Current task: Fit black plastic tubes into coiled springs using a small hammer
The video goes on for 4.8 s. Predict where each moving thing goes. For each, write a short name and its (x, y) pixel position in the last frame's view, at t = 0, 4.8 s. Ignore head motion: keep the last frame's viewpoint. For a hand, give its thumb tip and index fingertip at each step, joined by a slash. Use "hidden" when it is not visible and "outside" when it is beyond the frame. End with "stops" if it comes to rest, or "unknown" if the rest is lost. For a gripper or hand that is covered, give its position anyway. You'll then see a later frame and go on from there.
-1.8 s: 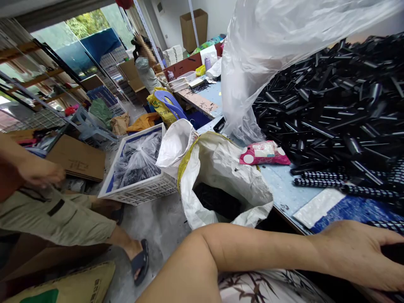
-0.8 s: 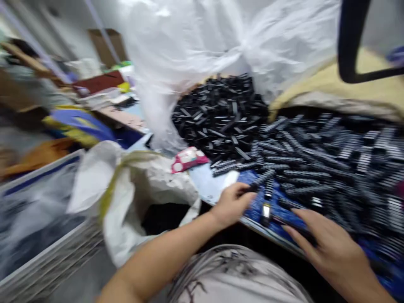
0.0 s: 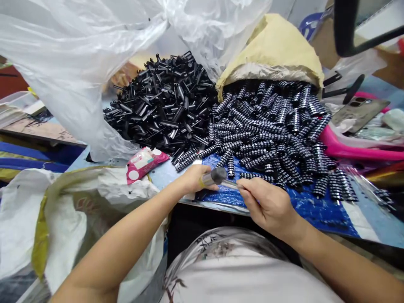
left hand: (217, 190)/(209, 182) outside
right hand: (241, 193)/(232, 186) (209, 217)/(200, 220)

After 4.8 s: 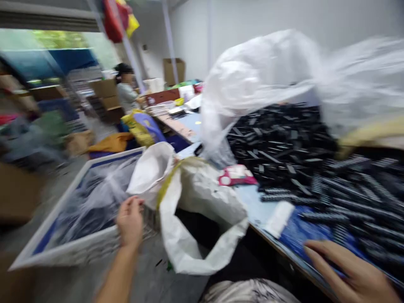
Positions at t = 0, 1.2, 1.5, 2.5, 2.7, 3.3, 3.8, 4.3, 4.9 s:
small hammer with black grip: hidden outside outside outside outside outside outside outside (386, 245)
black and silver coiled spring: hidden (273, 184) (348, 227) outside (387, 243) (369, 250) (362, 248) (319, 213) (290, 218)
black plastic tube: hidden hidden hidden (308, 204) (360, 232) (361, 228) (356, 238) (318, 212) (290, 218)
left hand: (137, 198)/(141, 195) (262, 158)/(258, 161) (259, 149)/(257, 151) (322, 210)/(314, 212) (396, 252)/(377, 241) (367, 223)/(358, 242) (380, 237)/(356, 237) (331, 223)/(320, 219) (313, 230)/(299, 217)
right hand: (314, 256)/(303, 250) (278, 186)/(278, 189) (352, 216)/(329, 213) outside/(376, 237) outside/(364, 220) (346, 270)/outside (339, 263)/(403, 238) (369, 274)/(374, 254) (370, 249)/(361, 230)

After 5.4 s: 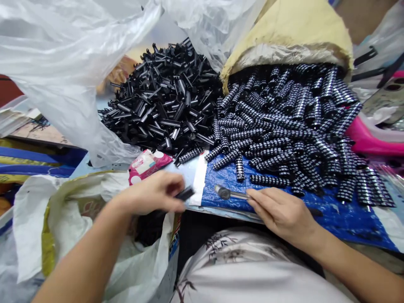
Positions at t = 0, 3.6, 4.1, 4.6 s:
small hammer with black grip: (262, 200) hidden hidden (242, 256)

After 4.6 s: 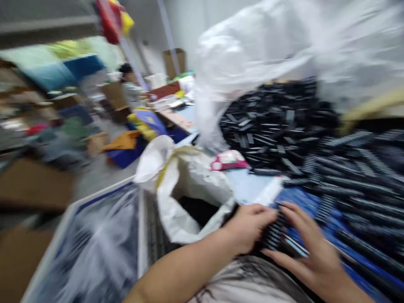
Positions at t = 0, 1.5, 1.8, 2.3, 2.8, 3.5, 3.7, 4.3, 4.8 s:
small hammer with black grip: (309, 254) (322, 242) (360, 268) (342, 261) stops
coiled spring with black tube fitted: (275, 229) (273, 187) (219, 200) hidden hidden hidden hidden hidden hidden
black and silver coiled spring: (324, 210) (324, 210) (324, 210) (332, 207) (328, 221) (336, 244) (335, 238) (303, 216) (294, 218)
black plastic tube: hidden hidden hidden hidden (302, 169) (284, 185) (301, 198) (308, 191) (317, 204)
left hand: (290, 218)/(281, 222) (276, 191)/(271, 184) (233, 185)/(234, 185) (255, 151)/(254, 155) (299, 171)/(296, 174) (294, 175)/(292, 187) (323, 202)/(311, 211) (313, 188)/(312, 202) (330, 204)/(323, 209)
right hand: (276, 245)/(286, 213) (316, 229)/(309, 220) (345, 230)/(350, 223) (332, 200)/(341, 188) (369, 188)/(332, 193) (338, 207)/(319, 212) (352, 198)/(323, 202) (299, 224)/(350, 193) (297, 227)/(354, 196)

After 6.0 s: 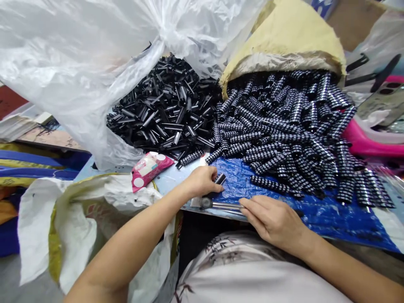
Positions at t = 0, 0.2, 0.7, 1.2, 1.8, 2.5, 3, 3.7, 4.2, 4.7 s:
small hammer with black grip: (247, 210) (263, 206) (265, 204) (265, 204) (265, 204) (265, 204) (265, 204) (269, 195) (248, 199) (267, 205)
black and silver coiled spring: (215, 184) (166, 226) hidden hidden hidden hidden hidden hidden hidden hidden
black plastic tube: (215, 184) (166, 226) hidden hidden hidden hidden hidden hidden hidden hidden
black and silver coiled spring: (190, 158) (190, 158) (186, 162) (199, 164) (254, 180) (239, 187) (239, 196) (214, 184) (215, 182) (144, 252)
black plastic tube: hidden hidden hidden (170, 140) (193, 166) (226, 185) (236, 189) (214, 184) (215, 182) (144, 252)
left hand: (221, 189)/(212, 182) (178, 230)/(176, 217) (165, 144)/(167, 149) (167, 141)/(168, 141) (192, 169)/(187, 166) (248, 189)/(236, 192) (240, 180)/(241, 184) (219, 190)/(215, 184) (222, 192)/(212, 183) (169, 208)/(168, 205)
right hand: (246, 210)/(238, 203) (262, 209)/(255, 201) (197, 159)/(197, 163) (207, 170)/(204, 165) (259, 156)/(239, 167) (234, 219)/(251, 162) (234, 219)/(254, 180) (270, 199)/(261, 191) (249, 204)/(235, 191) (259, 207)/(255, 201)

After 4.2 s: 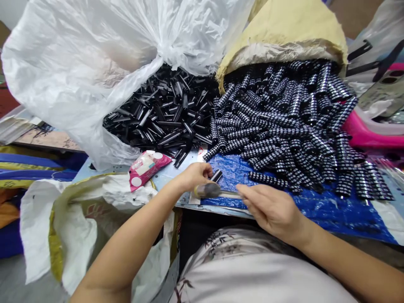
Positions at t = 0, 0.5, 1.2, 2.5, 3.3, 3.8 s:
small hammer with black grip: (245, 195) (265, 200) (266, 199) (266, 199) (266, 199) (261, 186)
black and silver coiled spring: (213, 179) (141, 251) hidden hidden hidden hidden
black plastic tube: (213, 179) (141, 251) hidden hidden hidden hidden
black and silver coiled spring: (268, 179) (268, 179) (267, 177) (234, 190) (225, 181) (210, 182)
black plastic tube: hidden hidden (174, 149) (222, 184) (223, 179) (210, 182)
left hand: (220, 189)/(210, 179) (166, 206)/(165, 203) (178, 150)/(171, 150) (244, 188)/(240, 183) (230, 180)/(226, 177) (221, 188)/(213, 183)
right hand: (246, 200)/(232, 188) (257, 203)/(252, 197) (268, 182)/(266, 171) (233, 223)/(246, 169) (238, 211)/(244, 176) (249, 184)/(241, 177)

